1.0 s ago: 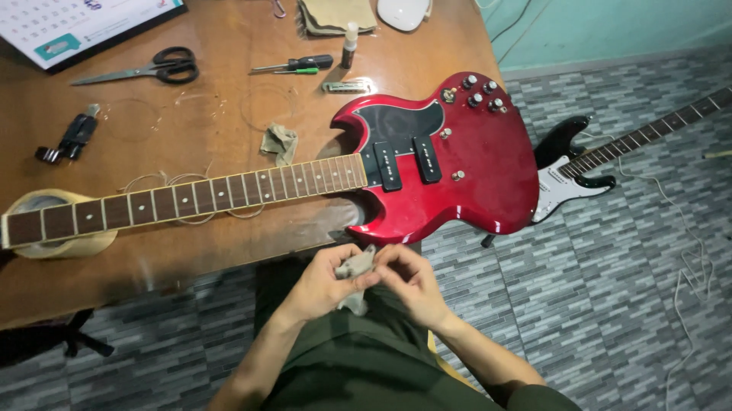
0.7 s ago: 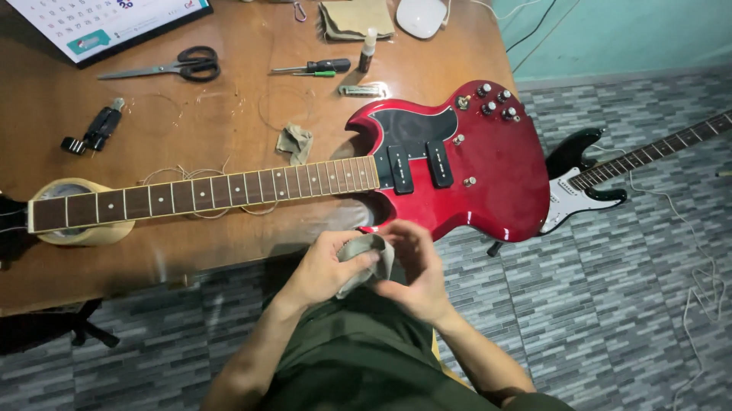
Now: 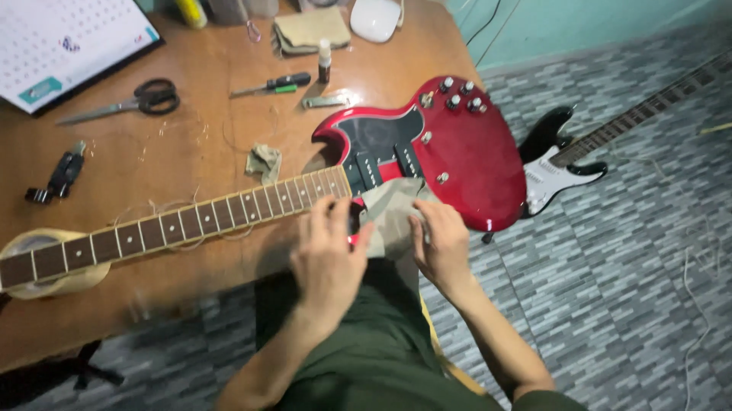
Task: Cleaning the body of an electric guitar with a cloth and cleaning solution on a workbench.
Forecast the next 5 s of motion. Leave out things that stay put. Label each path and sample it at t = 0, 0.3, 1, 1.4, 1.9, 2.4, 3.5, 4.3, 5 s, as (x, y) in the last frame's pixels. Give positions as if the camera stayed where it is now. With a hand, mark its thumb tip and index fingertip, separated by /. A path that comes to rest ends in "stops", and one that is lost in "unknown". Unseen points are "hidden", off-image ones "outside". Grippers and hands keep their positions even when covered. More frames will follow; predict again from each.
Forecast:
light grey cleaning cloth: (391, 215) (364, 235) (385, 226) (409, 215) (389, 223) (377, 225) (365, 158) (391, 112) (368, 113)
left hand: (367, 230)/(344, 204) (269, 222)/(252, 215) (201, 208)/(204, 194) (174, 229)/(172, 218) (174, 231)/(173, 218) (170, 225)/(173, 219) stops
right hand: (408, 218)/(417, 198) (352, 260)/(363, 220) (373, 249)/(386, 214) (389, 238)/(404, 205) (377, 239)/(395, 206) (357, 239)/(381, 204) (331, 188)/(354, 147) (363, 123)/(379, 106) (371, 131)/(372, 122)

